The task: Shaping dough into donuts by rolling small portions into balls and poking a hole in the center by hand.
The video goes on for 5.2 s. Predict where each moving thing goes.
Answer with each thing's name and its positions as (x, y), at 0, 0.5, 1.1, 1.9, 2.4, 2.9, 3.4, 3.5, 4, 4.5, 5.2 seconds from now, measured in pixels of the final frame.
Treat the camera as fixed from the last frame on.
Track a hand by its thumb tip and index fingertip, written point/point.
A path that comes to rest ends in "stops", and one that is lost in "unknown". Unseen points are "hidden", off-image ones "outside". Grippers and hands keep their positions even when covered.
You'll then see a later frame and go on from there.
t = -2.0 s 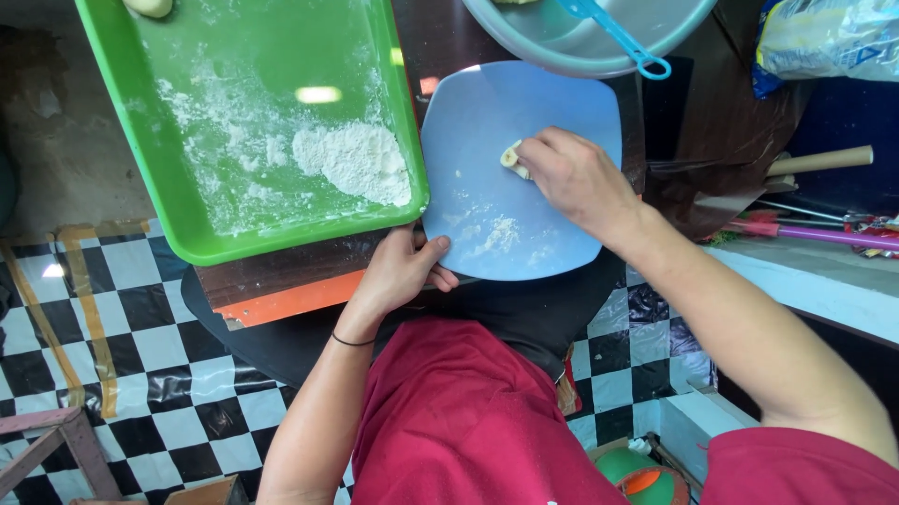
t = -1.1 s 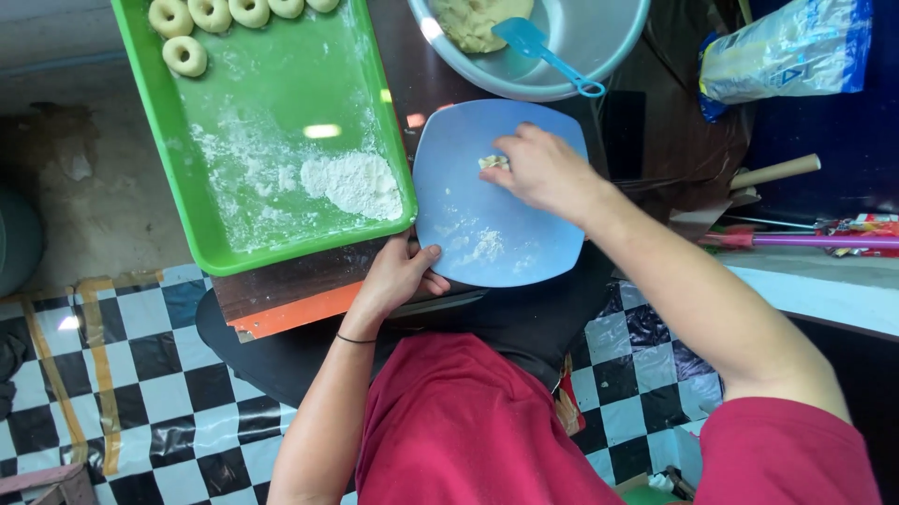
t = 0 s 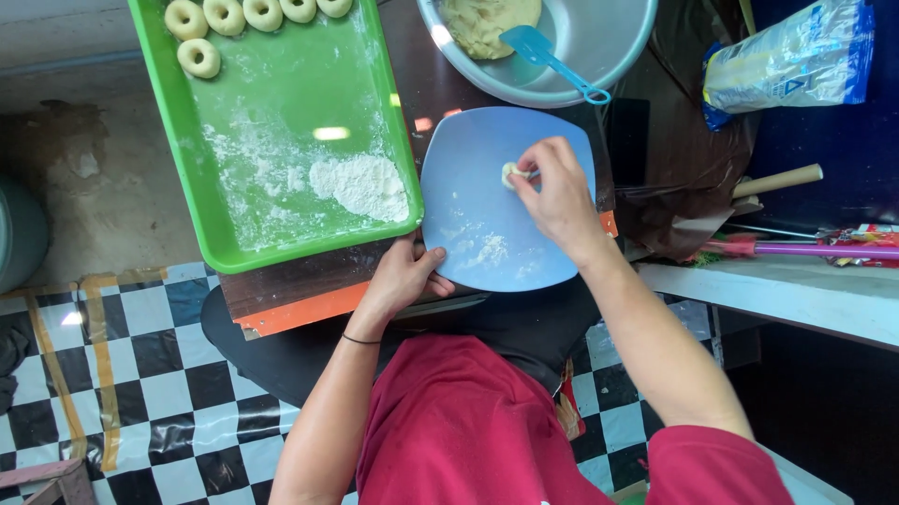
small dough piece: (514, 175) (506, 172) (495, 168) (495, 168) (495, 168) (495, 168) (498, 167) (496, 166) (499, 169) (511, 220) (526, 246)
blue spatula: (549, 59) (549, 59) (549, 59) (549, 59) (618, 65) (664, 69) (544, 14) stops
large dough lump: (487, 22) (487, 22) (487, 22) outside outside (484, 49) stops
grey-blue plastic basin: (538, 25) (538, 25) (538, 25) (538, 25) outside outside (529, 15) stops
left hand: (438, 248)/(427, 236) (439, 248)/(429, 235) (435, 249)/(426, 242) (431, 247)/(422, 230) (428, 245)/(421, 226) (432, 248)/(425, 231) (435, 244)/(425, 234) (434, 244)/(424, 233) (433, 261)/(420, 275) (512, 221)/(508, 211) (523, 261)/(515, 227)
right hand: (513, 176)/(524, 167) (513, 183)/(496, 163) (493, 143)/(479, 129) (448, 11)/(440, 4) outside (529, 62)/(526, 57) (507, 167)/(501, 164) (504, 176)/(491, 162) (495, 181)/(511, 165) (518, 238)/(522, 207) (550, 223)/(536, 224)

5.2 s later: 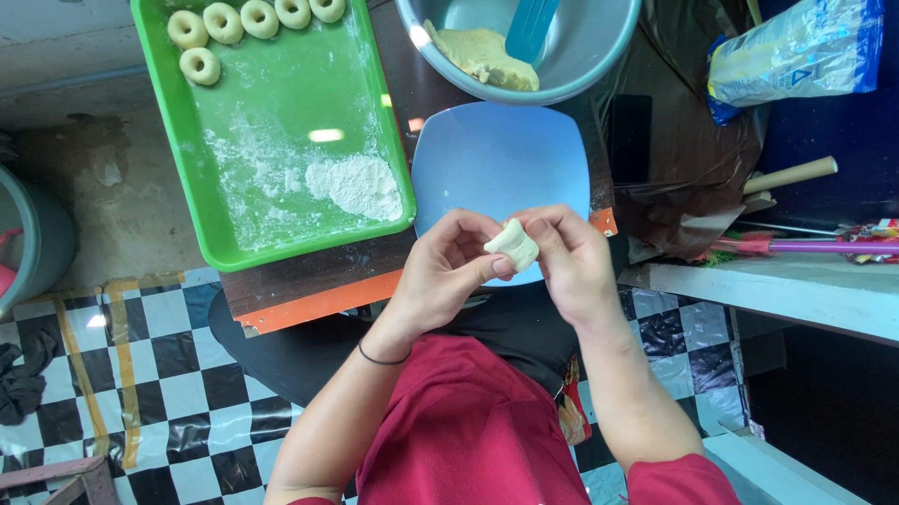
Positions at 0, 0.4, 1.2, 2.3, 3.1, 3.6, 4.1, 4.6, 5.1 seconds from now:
small dough piece: (513, 245) (494, 238) (510, 245) (515, 238) (511, 164) (501, 172) (493, 183) (487, 179) (484, 177)
left hand: (509, 261)/(502, 227) (498, 251)/(490, 223) (504, 256)/(505, 238) (511, 254)/(508, 214) (445, 256)/(453, 239) (431, 246)/(424, 241) stops
right hand: (538, 222)/(525, 224) (522, 254)/(515, 214) (532, 245)/(529, 231) (525, 240)/(508, 223) (507, 165)/(516, 161) (499, 177)/(512, 174) (492, 184)/(519, 201) (486, 186)/(489, 197) (471, 170)/(491, 194)

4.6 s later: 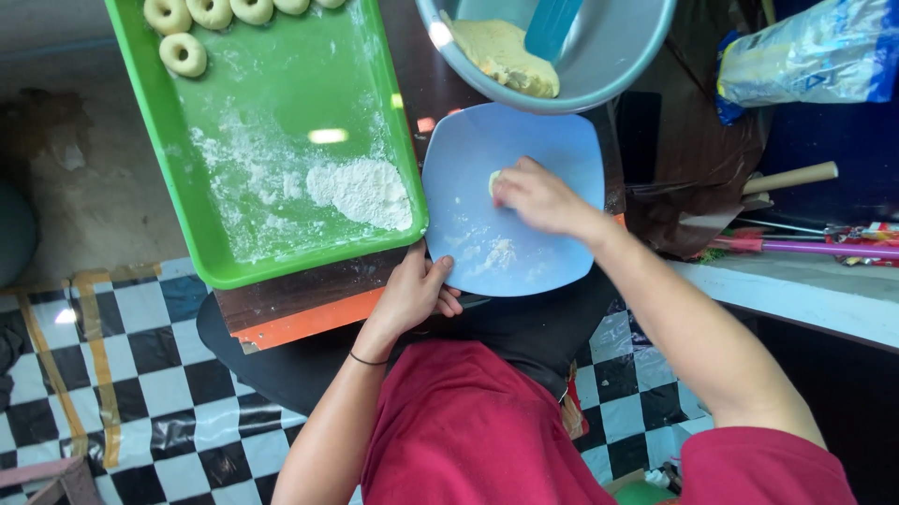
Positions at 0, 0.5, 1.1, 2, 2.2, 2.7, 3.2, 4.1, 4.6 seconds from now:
small dough piece: (497, 182) (495, 180) (492, 176) (497, 185) (500, 186) (500, 193) (503, 179) (502, 178) (516, 208)
left hand: (446, 259)/(435, 253) (444, 256)/(433, 249) (444, 254)/(434, 250) (444, 260)/(432, 245) (446, 262)/(437, 254) (445, 262)/(435, 253) (444, 259)/(430, 248) (443, 267)/(435, 271) (510, 218)/(502, 193)
right hand: (499, 193)/(502, 203) (483, 174)/(502, 199) (486, 194)/(496, 202) (503, 177)/(501, 178) (522, 202)/(500, 179) (494, 185)/(504, 189) (520, 186)/(504, 169) (526, 195)/(505, 176) (527, 217)/(534, 202)

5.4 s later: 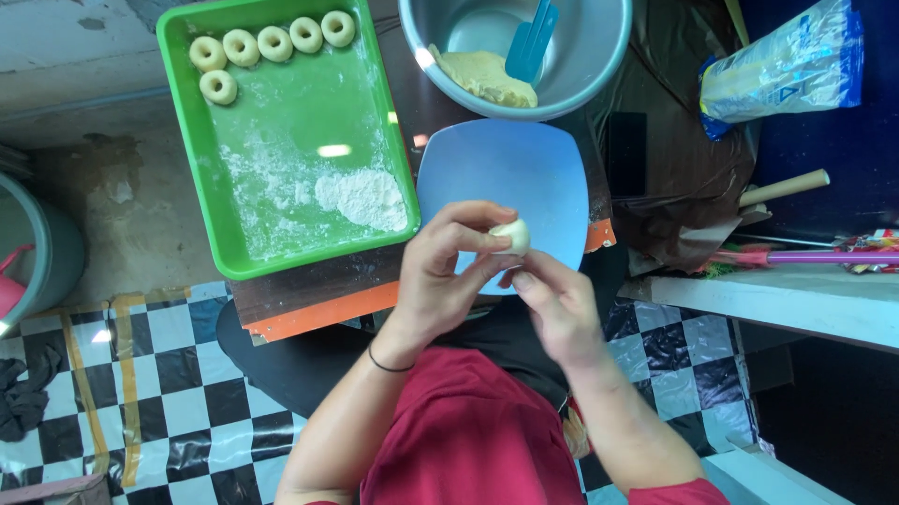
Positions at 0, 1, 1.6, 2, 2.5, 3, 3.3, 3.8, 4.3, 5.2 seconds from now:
small dough piece: (510, 236) (525, 255) (517, 255) (524, 240) (519, 247) (519, 251) (510, 255) (536, 191) (539, 186) (544, 176)
left hand: (519, 257)/(511, 240) (510, 260)/(512, 243) (512, 248)/(511, 243) (516, 254)/(512, 232) (507, 254)/(506, 237) (506, 255)/(510, 243) (518, 266)/(510, 237) (470, 257)/(476, 247) (433, 262)/(425, 258) (436, 257)/(426, 248)
right hand: (518, 277)/(499, 263) (528, 273)/(531, 240) (511, 268)/(520, 236) (535, 249)/(537, 221) (529, 257)/(530, 230) (518, 265)/(527, 238) (509, 266)/(517, 233) (536, 196)/(543, 175) (515, 210)/(496, 186) (531, 178)/(548, 144)

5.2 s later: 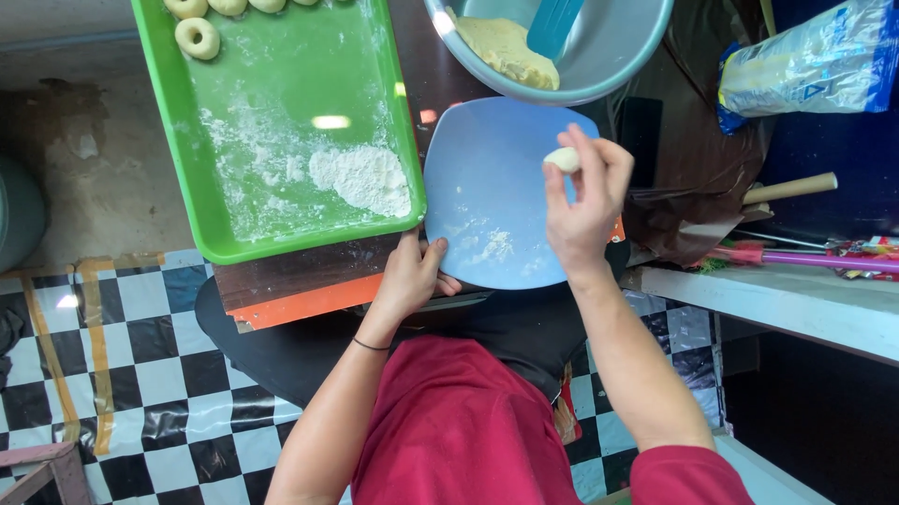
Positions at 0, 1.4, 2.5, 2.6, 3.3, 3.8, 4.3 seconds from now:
small dough piece: (563, 160) (529, 264) (545, 260) (546, 253) (512, 262) (491, 267) hidden
left hand: (440, 240)/(428, 228) (514, 254)/(524, 252) (523, 261)/(525, 254) (522, 257)/(526, 255) (497, 211)/(515, 187) (488, 220)/(496, 174) (500, 277)/(508, 161)
right hand: (548, 161)/(571, 125) (518, 278)/(528, 236) (541, 272)/(554, 242) (547, 261)/(560, 232) (486, 255)/(491, 227) (559, 242)/(555, 194) (432, 394)/(443, 250)

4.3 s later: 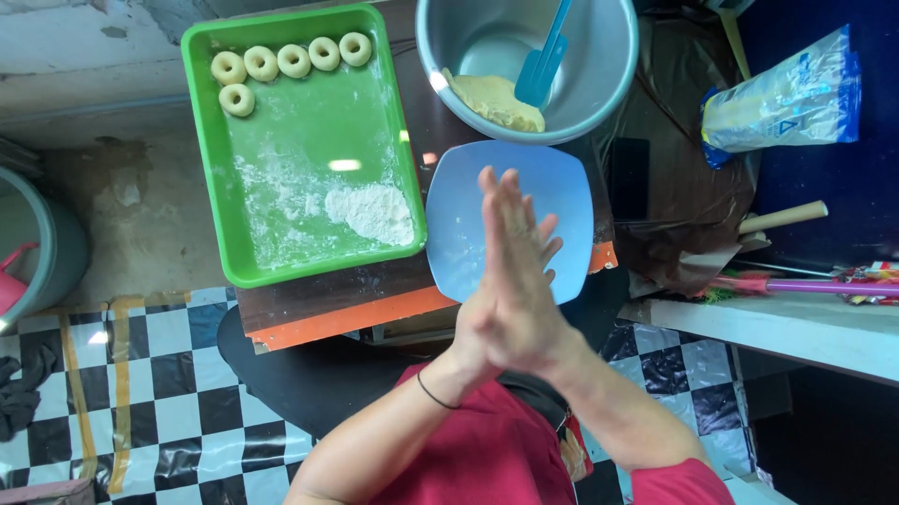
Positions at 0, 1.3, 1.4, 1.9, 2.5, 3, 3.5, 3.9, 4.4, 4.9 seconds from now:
small dough piece: hidden (466, 243) (466, 238) (480, 236) (497, 238) (515, 256) (520, 277) (503, 268) (510, 277) (500, 274)
left hand: (490, 292)/(498, 197) (467, 234)/(489, 218) (466, 229)/(487, 206) (470, 230)/(491, 211) (471, 224)/(494, 209) (508, 266)/(504, 234) (499, 279)/(511, 260) (517, 276)/(514, 247) (513, 283)/(510, 263) (498, 275)/(498, 275)
right hand: (431, 397)/(441, 268) (498, 96)/(503, 92) (511, 83)/(511, 84) (534, 64)/(530, 66) (511, 241)/(506, 233) (523, 263)/(522, 246) (532, 270)/(524, 256) (520, 289)/(508, 248) (523, 284)/(517, 266) (508, 285)/(504, 266)

